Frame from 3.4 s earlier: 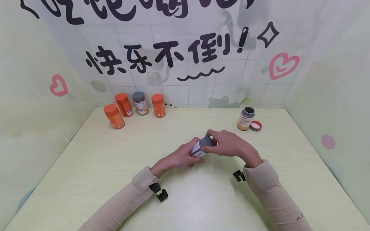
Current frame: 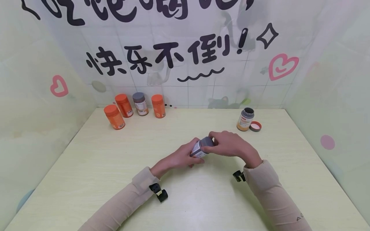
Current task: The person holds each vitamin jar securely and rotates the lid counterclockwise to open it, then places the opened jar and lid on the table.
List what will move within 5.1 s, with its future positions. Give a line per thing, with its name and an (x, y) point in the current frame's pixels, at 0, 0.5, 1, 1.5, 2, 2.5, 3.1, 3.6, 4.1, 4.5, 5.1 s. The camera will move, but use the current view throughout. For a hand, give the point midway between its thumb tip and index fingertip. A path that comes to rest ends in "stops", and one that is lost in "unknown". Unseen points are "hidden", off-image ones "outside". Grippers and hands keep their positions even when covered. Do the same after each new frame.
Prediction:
gray vitamin jar with white label: (198, 150) (198, 150) (198, 150) (198, 150) (198, 150) (198, 150) (198, 150) (198, 150) (199, 149) (199, 146) (204, 126)
gray lid with red rim: (206, 142) (206, 143) (206, 142) (207, 142) (207, 141) (207, 142) (207, 142) (207, 142) (210, 141) (217, 134) (232, 122)
left hand: (199, 153) (199, 153) (199, 153) (199, 153) (199, 153) (199, 153) (199, 154) (199, 153) (198, 152) (198, 150) (202, 125)
right hand: (202, 147) (200, 147) (199, 145) (202, 148) (199, 146) (200, 147) (200, 147) (199, 145) (200, 144) (206, 137) (222, 124)

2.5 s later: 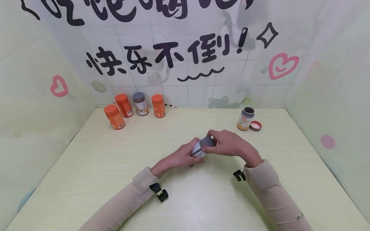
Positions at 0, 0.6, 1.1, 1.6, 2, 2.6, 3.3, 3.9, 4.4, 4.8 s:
gray vitamin jar with white label: (198, 150) (198, 150) (198, 150) (199, 149) (199, 146) (204, 125) (213, 118) stops
gray lid with red rim: (207, 142) (207, 142) (207, 142) (210, 140) (217, 133) (233, 121) (239, 118) (240, 117) (235, 119) (227, 122)
left hand: (199, 153) (199, 153) (199, 153) (198, 152) (198, 150) (202, 125) (211, 116) (210, 119) (207, 117) (181, 116)
right hand: (200, 147) (200, 147) (199, 145) (200, 144) (206, 136) (222, 124) (230, 118) (232, 115) (227, 118) (221, 122)

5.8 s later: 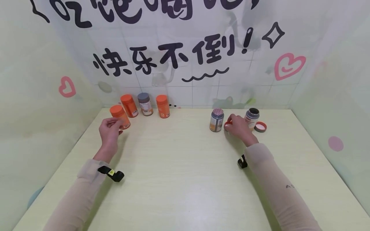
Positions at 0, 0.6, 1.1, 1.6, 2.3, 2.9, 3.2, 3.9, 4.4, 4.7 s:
orange vitamin jar: (121, 119) (122, 120) (122, 120) (131, 122) (164, 131) (194, 142) (202, 144) (205, 150) stops
orange lid: (117, 110) (117, 111) (118, 111) (130, 111) (165, 119) (199, 132) (207, 136) (212, 141) stops
left hand: (115, 118) (112, 114) (119, 114) (131, 114) (163, 125) (195, 139) (203, 145) (207, 152) stops
right hand: (221, 124) (225, 125) (228, 122) (225, 125) (218, 126) (210, 131) (207, 131) (206, 143) stops

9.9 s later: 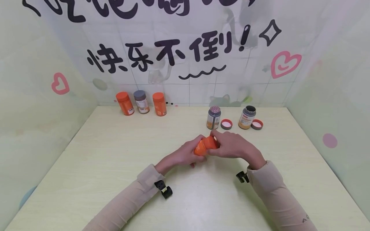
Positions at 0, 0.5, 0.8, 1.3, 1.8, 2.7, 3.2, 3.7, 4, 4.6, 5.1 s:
orange lid: (210, 142) (210, 141) (210, 142) (210, 141) (210, 141) (211, 142) (210, 141) (211, 142) (211, 141) (212, 142) (215, 134)
right hand: (204, 147) (205, 147) (203, 146) (204, 146) (206, 147) (205, 147) (201, 142) (205, 148) (201, 143) (204, 147) (207, 137)

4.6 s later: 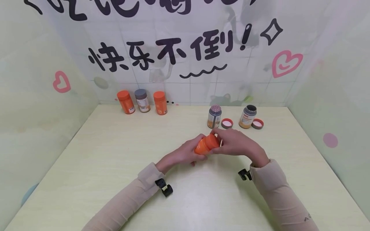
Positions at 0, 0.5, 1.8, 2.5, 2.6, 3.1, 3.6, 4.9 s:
orange vitamin jar: (202, 148) (201, 143) (178, 116) stops
orange lid: (212, 141) (215, 133) (215, 132) (204, 129) (200, 128) (193, 123) (191, 122) (194, 122)
left hand: (203, 150) (201, 147) (177, 113) (177, 115) (177, 115) (176, 117) (161, 120) (116, 96)
right hand: (205, 145) (208, 136) (207, 133) (196, 129) (193, 128) (189, 123) (186, 123) (213, 145)

